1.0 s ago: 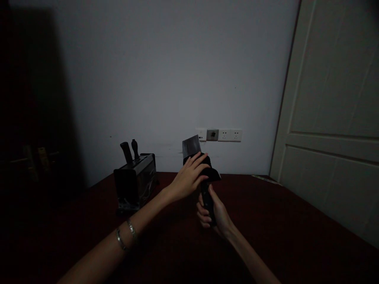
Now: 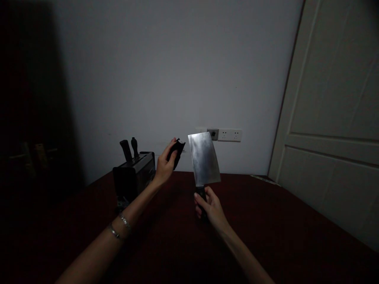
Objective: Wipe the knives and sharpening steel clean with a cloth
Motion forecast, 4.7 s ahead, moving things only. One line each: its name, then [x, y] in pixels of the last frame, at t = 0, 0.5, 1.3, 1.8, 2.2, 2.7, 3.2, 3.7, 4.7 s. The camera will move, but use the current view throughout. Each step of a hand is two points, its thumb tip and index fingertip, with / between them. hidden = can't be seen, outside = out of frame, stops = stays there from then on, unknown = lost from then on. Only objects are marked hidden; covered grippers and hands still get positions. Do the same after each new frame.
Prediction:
steel cleaver with black handle: [204, 170] [202, 158] [204, 163] [197, 161] [203, 176] [202, 176] [198, 180] [200, 175] [174, 159]
black cleaning cloth: [176, 153] [195, 173] [196, 177] [200, 178] [179, 163] [183, 207] [177, 208] stops
left hand: [176, 152]/[178, 141] [197, 186]/[207, 173] [197, 189]/[207, 176] [203, 189]/[211, 179] [182, 168]/[185, 159] [184, 211]/[191, 201] [181, 193]/[184, 185] [184, 184]/[196, 166] [175, 146]/[181, 137]
right hand: [195, 193]/[201, 197] [192, 196]/[196, 197] [194, 196]/[196, 198] [192, 199]/[195, 203] [196, 194]/[199, 201] [199, 193]/[196, 200] [194, 185]/[194, 191] [198, 167]/[192, 171] [184, 162]/[168, 181]

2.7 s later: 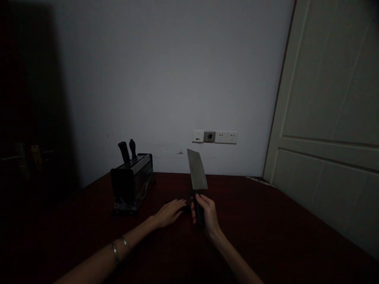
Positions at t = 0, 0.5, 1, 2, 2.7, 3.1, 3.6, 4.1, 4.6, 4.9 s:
steel cleaver with black handle: [198, 177] [195, 181] [197, 177] [172, 162] [134, 128] [127, 130] [130, 135] stops
left hand: [181, 212]/[188, 203] [178, 195]/[181, 187] [181, 185]/[193, 168] [173, 148]/[178, 140] [130, 89]/[134, 89] [127, 93]/[130, 94] [130, 102]/[133, 103] [132, 104]/[134, 106] [133, 106]/[135, 106] [133, 107]/[136, 107]
right hand: [196, 194]/[193, 201] [191, 186]/[191, 193] [195, 169]/[189, 173] [181, 164]/[166, 182] [181, 190]/[178, 201] [189, 189]/[185, 198] stops

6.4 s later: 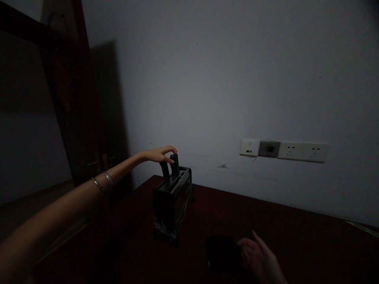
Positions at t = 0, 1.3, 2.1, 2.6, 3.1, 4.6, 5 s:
sharpening steel with black handle: [172, 159] hidden hidden [171, 155] [169, 147] [223, 128] [255, 220]
left hand: [173, 163]/[177, 155] [172, 159]/[177, 157] [170, 163]/[175, 164] [167, 149]/[173, 148] [164, 128]/[169, 128] [210, 97]/[215, 95] [214, 170]/[219, 156]
right hand: [249, 232]/[241, 244] [249, 233]/[241, 245] [250, 234]/[241, 246] [249, 234]/[241, 245] [249, 234]/[241, 246] [219, 270]/[206, 260] [247, 253]/[218, 242]

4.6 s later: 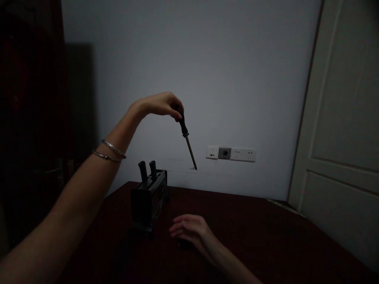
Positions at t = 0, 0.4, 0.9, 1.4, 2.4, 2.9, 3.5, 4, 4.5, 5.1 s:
black cleaning cloth: [186, 242] [186, 242] [186, 242] [186, 242] [186, 242] [195, 236] [193, 236] [200, 225] [203, 228] [208, 233]
sharpening steel with black handle: [187, 138] [194, 177] [202, 203] [205, 222] [221, 224] [216, 228] [212, 230] [209, 232] [208, 233] [208, 235]
left hand: [180, 119]/[184, 117] [180, 161]/[184, 154] [189, 199]/[193, 189] [195, 240]/[201, 226] [194, 229]/[193, 233] [193, 240]/[185, 231] [188, 234]/[182, 229] [194, 222]/[194, 220] unknown
right hand: [183, 223]/[175, 223] [197, 207]/[183, 208] [205, 203]/[190, 204] [206, 212]/[200, 212] [221, 229]/[216, 232] [218, 236]/[212, 240] [215, 241]/[208, 244] [213, 243]/[206, 247] [211, 245]/[204, 249] [211, 247]/[206, 254]

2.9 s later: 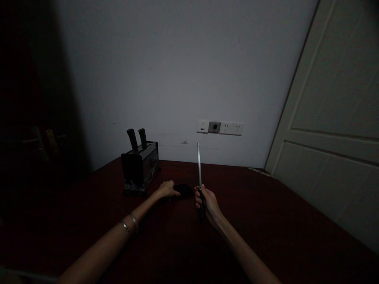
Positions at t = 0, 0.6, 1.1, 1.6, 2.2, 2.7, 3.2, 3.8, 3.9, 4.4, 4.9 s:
black cleaning cloth: [182, 192] [181, 192] [186, 181] [189, 182] [192, 184] [196, 187] [197, 175] [187, 150] [182, 148] [196, 181] [197, 184]
sharpening steel with black handle: [200, 180] [196, 181] [194, 182] [193, 183] [192, 184] [192, 179] [194, 188] [190, 187] [189, 186] [195, 182] [193, 178]
left hand: [180, 195]/[174, 190] [177, 192]/[171, 188] [182, 179]/[182, 179] unknown
right hand: [201, 185]/[196, 189] [198, 188]/[193, 193] [196, 189]/[191, 194] [194, 190]/[189, 196] [194, 191]/[190, 198] [193, 192]/[190, 200] [196, 190]/[190, 198] [193, 191]/[187, 201] [193, 191]/[187, 201] [198, 186]/[193, 194] [196, 189]/[192, 200]

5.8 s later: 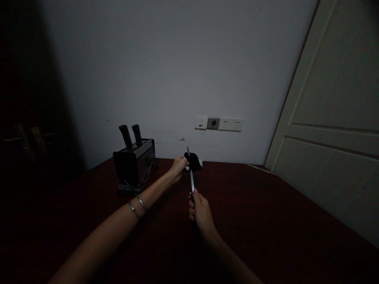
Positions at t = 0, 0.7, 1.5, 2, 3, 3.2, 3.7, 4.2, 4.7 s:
black cleaning cloth: [193, 162] [173, 141] [200, 181] [197, 164] [175, 177] [178, 179] [198, 181] [198, 180] [191, 162]
sharpening steel with black handle: [192, 185] [190, 183] [195, 173] [196, 183] [199, 175] [197, 176] [195, 179] [189, 169] [191, 183]
left hand: [189, 164]/[188, 163] [172, 147]/[173, 141] [198, 186]/[197, 183] [194, 165]/[194, 164] [172, 175]/[172, 173] [175, 176]/[175, 175] [193, 191]/[195, 185] [199, 183]/[196, 181] [190, 163]/[188, 161]
right hand: [194, 188]/[189, 199] [193, 188]/[187, 197] [198, 186]/[192, 196] [197, 186]/[191, 197] [201, 186]/[202, 190] [202, 185]/[201, 190] [196, 188]/[199, 191] [195, 188]/[192, 198] [194, 189]/[191, 200]

